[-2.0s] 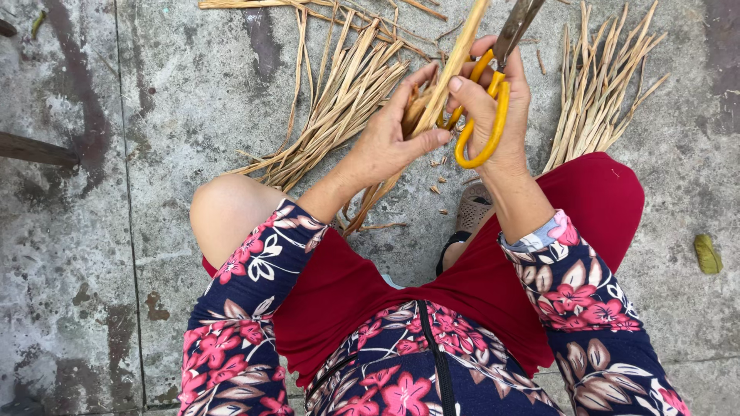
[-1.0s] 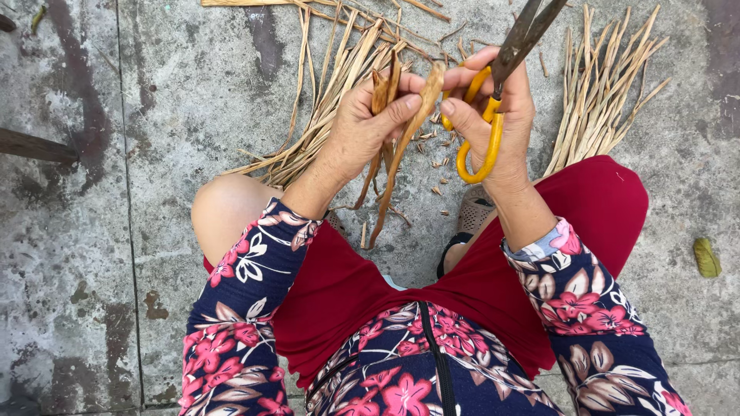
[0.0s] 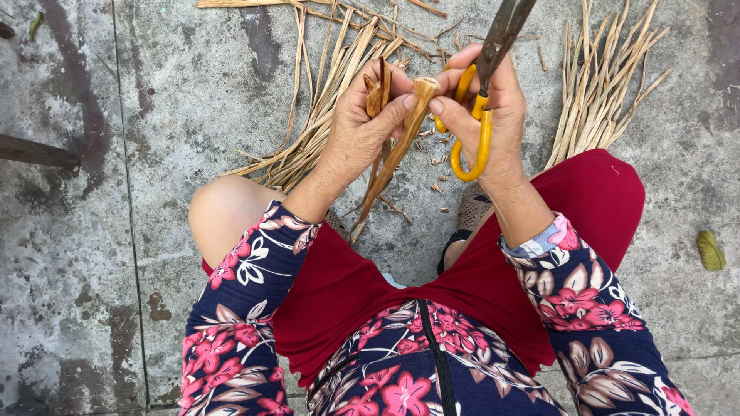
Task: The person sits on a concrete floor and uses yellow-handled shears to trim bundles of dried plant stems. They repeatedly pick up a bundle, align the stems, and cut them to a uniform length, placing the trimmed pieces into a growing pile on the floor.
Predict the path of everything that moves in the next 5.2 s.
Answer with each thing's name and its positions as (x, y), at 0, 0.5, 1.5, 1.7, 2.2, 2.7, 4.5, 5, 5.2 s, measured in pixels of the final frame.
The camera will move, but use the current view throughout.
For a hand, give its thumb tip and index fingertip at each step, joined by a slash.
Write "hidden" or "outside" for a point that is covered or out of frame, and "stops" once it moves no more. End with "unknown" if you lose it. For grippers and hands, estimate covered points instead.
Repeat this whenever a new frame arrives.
yellow-handled shears: (481, 90) (478, 90) (466, 100) (436, 109) (420, 118) (419, 117) (615, 149) (579, 188) (615, 190)
small bundle of dried stems: (388, 125) (387, 126) (388, 124) (379, 121) (374, 119) (374, 120) (596, 163) (582, 160) hidden
left hand: (412, 97)/(408, 91) (412, 98)/(412, 92) (409, 97)/(408, 95) (389, 80)/(390, 74) (373, 72)/(376, 70) (377, 69)/(379, 68) (385, 144)/(381, 92) (334, 149)/(331, 114) (307, 133)/(298, 113)
right hand: (432, 100)/(456, 61) (431, 100)/(455, 63) (421, 102)/(451, 66) (397, 129)/(430, 73) (384, 148)/(419, 89) (390, 136)/(416, 102) (601, 127)/(625, 114) (574, 181)/(592, 173) (589, 176)/(621, 163)

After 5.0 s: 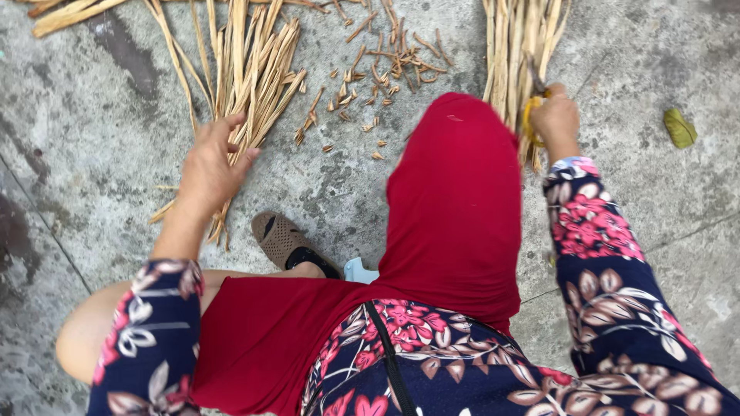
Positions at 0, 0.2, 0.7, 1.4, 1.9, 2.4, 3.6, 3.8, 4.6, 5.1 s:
yellow-handled shears: (534, 102) (571, 93) (424, 119) (397, 68) (335, 17) (321, 104) (328, 108) (326, 66) (331, 78) (337, 63)
bundle of dried stems: hidden hidden (263, 98) (253, 86) (263, 58) (275, 77) (262, 82) (231, 91) (250, 92) (244, 86)
left hand: (258, 154)/(239, 117) (229, 141)/(211, 121) (280, 124)/(267, 115) (268, 92)/(259, 96) (280, 75)/(285, 63) (242, 75)/(259, 52) (259, 64)/(257, 49) (216, 72)/(217, 65) (281, 79)/(275, 63) (272, 69)/(266, 60)
right hand: (527, 96)/(545, 81) (541, 86)/(572, 60) (411, 146)/(404, 81) (380, 88)/(381, 36) (308, 38)/(317, 8) (282, 124)/(274, 78) (298, 118)/(299, 74) (299, 96)/(303, 57) (302, 111)/(296, 70) (308, 86)/(308, 46)

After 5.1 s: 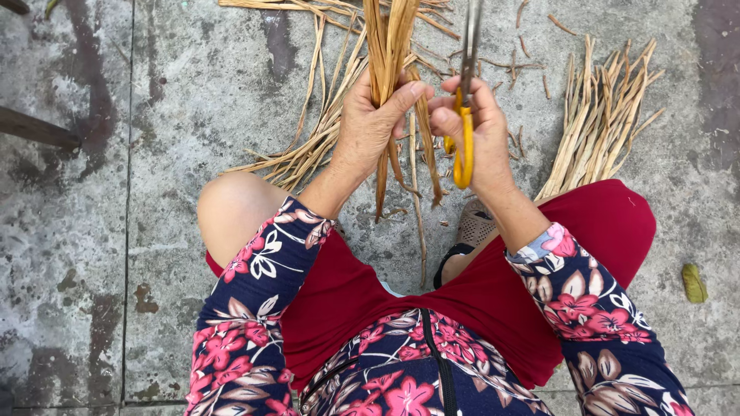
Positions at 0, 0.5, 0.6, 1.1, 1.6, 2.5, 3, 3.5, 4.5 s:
yellow-handled shears: (464, 106) (440, 126) (438, 130) (435, 131) (455, 114) (494, 102) (460, 115) (431, 137) (486, 103)
bundle of dried stems: (386, 92) (372, 102) (373, 102) (375, 101) (385, 107) (406, 116) (394, 111) (378, 105) (423, 120)
left hand: (416, 89)/(411, 83) (401, 84)/(399, 69) (402, 84)/(401, 74) (403, 85)/(401, 78) (410, 105)/(413, 96) (434, 143)/(418, 104) (423, 115)/(421, 102) (400, 90)/(400, 83) (446, 142)/(425, 117)
right hand: (435, 113)/(445, 87) (408, 145)/(437, 98) (405, 146)/(435, 99) (404, 141)/(421, 125) (419, 127)/(439, 99) (450, 102)/(475, 77) (420, 123)/(447, 90) (396, 153)/(427, 108) (444, 102)/(475, 74)

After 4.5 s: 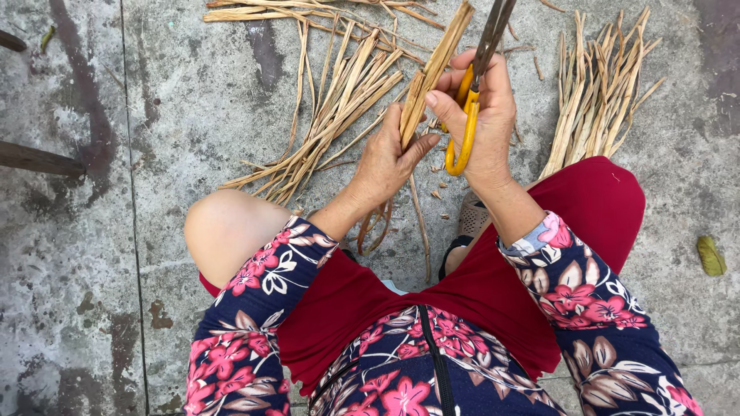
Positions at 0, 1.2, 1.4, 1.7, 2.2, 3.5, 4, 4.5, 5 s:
yellow-handled shears: (472, 92) (441, 117) (430, 128) (426, 131) (424, 131) (461, 106) (487, 88) (483, 94) (465, 103)
bundle of dried stems: (410, 116) (360, 110) (357, 110) (357, 110) (357, 110) (399, 123) (408, 120) (379, 124) (386, 126)
left hand: (436, 135)/(413, 113) (386, 88)/(387, 77) (378, 86)/(381, 72) (386, 90)/(375, 70) (379, 88)/(375, 76) (421, 115)/(411, 97) (423, 118)/(422, 99) (416, 115)/(398, 98) (420, 117)/(415, 103)
right hand: (429, 96)/(457, 64) (402, 137)/(427, 81) (398, 147)/(424, 87) (397, 147)/(413, 97) (389, 156)/(417, 96) (415, 113)/(448, 80) (441, 89)/(471, 58) (439, 93)/(469, 62) (419, 107)/(452, 73)

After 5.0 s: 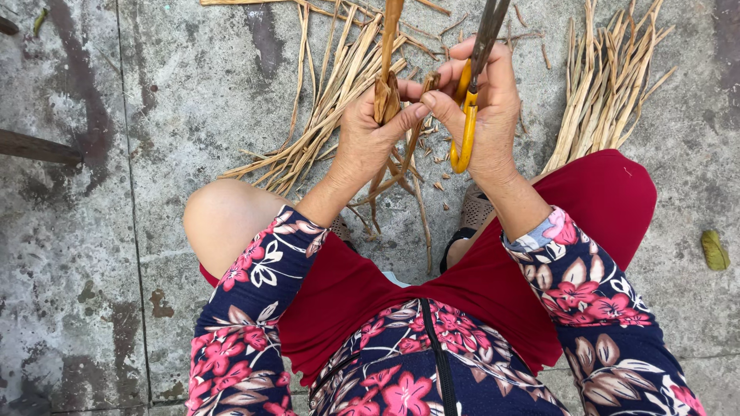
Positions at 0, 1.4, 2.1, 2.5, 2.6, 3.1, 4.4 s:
yellow-handled shears: (471, 92) (426, 115) (496, 69) (529, 65) (561, 68) (723, 78) (460, 114)
bundle of dried stems: (388, 116) (370, 117) (415, 129) (404, 129) (390, 124) (187, 104) (398, 115)
single long dried stem: hidden hidden (455, 60) (483, 71) (495, 66) (589, 45) hidden
left hand: (423, 107)/(419, 92) (390, 79)/(389, 77) (445, 134)/(437, 119) (436, 142)/(437, 126) (416, 139)/(418, 126) (190, 42)/(188, 45) (430, 115)/(416, 97)
right hand: (423, 96)/(458, 61) (392, 131)/(413, 94) (453, 72)/(484, 38) (501, 43)/(531, 9) (545, 35)/outside outside (437, 123)/(446, 64)

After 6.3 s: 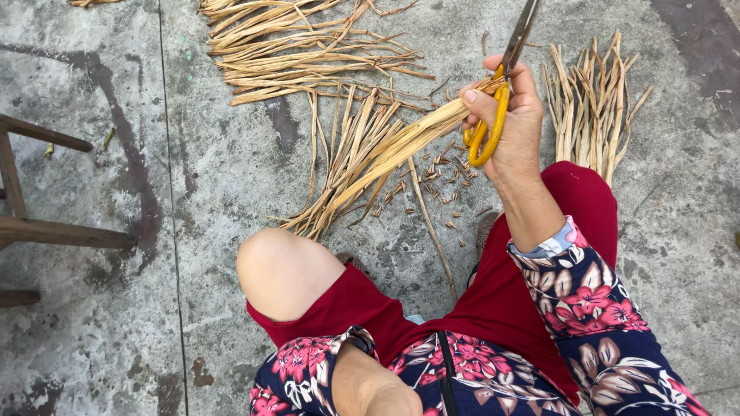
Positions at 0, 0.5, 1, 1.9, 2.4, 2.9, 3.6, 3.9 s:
yellow-handled shears: (499, 87) (606, 63) (646, 146) (694, 246) (601, 193) (484, 127) (465, 173) (474, 161)
bundle of dried stems: (410, 141) (453, 100) hidden hidden hidden hidden hidden hidden
bundle of dried stems: (353, 150) (353, 150) (353, 150) (353, 150) (353, 150) (353, 150) (353, 168) (339, 160)
left hand: outside (489, 315)/(499, 318) (366, 188)/(363, 181) (298, 248)/(286, 241) (359, 230)/(342, 231) (312, 181)/(309, 183) (366, 198)/(355, 184) (352, 176)/(349, 168)
right hand: (469, 93)/(490, 64) (582, 44)/(610, 22) unknown

